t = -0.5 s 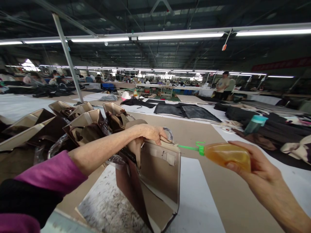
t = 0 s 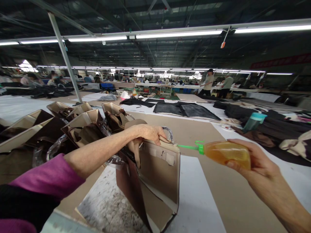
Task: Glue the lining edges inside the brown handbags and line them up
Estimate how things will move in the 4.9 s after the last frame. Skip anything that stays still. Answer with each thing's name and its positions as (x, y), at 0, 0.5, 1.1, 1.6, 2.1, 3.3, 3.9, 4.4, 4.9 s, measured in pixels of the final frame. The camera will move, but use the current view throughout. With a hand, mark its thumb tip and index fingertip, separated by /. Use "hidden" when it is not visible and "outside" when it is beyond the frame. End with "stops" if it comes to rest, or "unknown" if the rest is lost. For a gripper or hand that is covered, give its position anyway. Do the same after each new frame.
glue squeeze bottle with green nozzle: (226, 154) (228, 160) (226, 159) (226, 177) (220, 203) (201, 184) (195, 180) (194, 181) (193, 190)
brown handbag with beige lining: (148, 178) (149, 177) (149, 177) (150, 179) hidden (142, 173) (139, 177) stops
right hand: (224, 161)/(229, 144) (225, 167)/(229, 148) (225, 165)/(228, 148) (227, 185)/(225, 164) (229, 209)/(219, 190) (200, 184)/(202, 178) (193, 180)/(197, 173) (193, 181)/(196, 175) (192, 189)/(194, 182)

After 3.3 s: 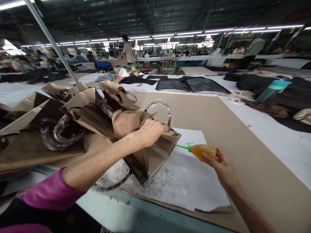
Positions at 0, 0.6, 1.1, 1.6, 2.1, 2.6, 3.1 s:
glue squeeze bottle with green nozzle: (204, 153) (198, 150) (197, 151) (195, 158) (192, 164) (184, 175) (179, 189)
brown handbag with beige lining: (146, 146) (143, 149) (143, 150) (143, 150) (143, 149) (141, 150) (141, 151)
left hand: (156, 132)/(162, 133) (156, 135)/(159, 135) (156, 136)/(159, 136) (156, 136)/(158, 137) stops
right hand: (203, 153)/(205, 148) (196, 150)/(200, 144) (196, 151)/(200, 146) (195, 157)/(197, 152) (191, 163)/(193, 157) (184, 175)/(186, 167) (179, 190)/(179, 180)

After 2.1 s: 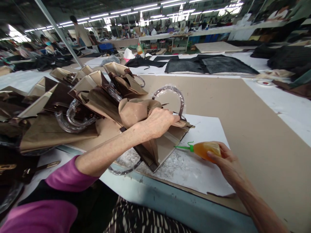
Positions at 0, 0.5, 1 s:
glue squeeze bottle with green nozzle: (207, 151) (198, 161) (193, 174)
right hand: (206, 150)/(207, 144) (199, 162)/(200, 154) (193, 175)/(193, 166)

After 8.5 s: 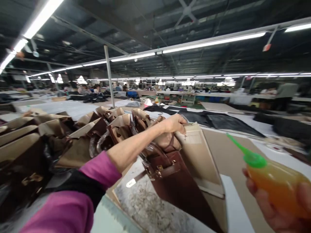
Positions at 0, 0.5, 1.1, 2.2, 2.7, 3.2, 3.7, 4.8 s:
glue squeeze bottle with green nozzle: hidden (290, 205) (275, 191) (259, 230) outside outside (226, 197) (217, 202)
brown handbag with beige lining: (185, 175) (171, 187) (172, 189) (171, 188) (171, 187) (176, 168) (166, 165) (162, 170)
left hand: (186, 135)/(187, 132) (191, 158)/(194, 156) (193, 162)/(196, 161) (191, 162)/(195, 161) (190, 161)/(193, 161) (189, 145)/(192, 149) (178, 167)/(184, 159) (176, 173)/(180, 172)

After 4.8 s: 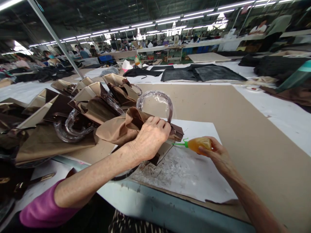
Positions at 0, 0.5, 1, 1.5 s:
glue squeeze bottle with green nozzle: (199, 145) (199, 150) (197, 157) (195, 164)
right hand: (199, 145)/(200, 140) (200, 149)/(199, 145) (198, 156)/(196, 150) (196, 164)/(193, 156)

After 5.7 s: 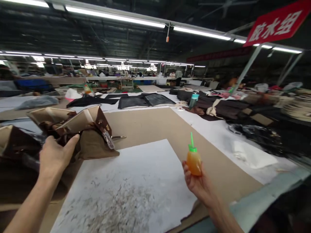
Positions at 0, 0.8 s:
glue squeeze bottle with green nozzle: (194, 161) outside
right hand: (200, 161)/(189, 162) outside

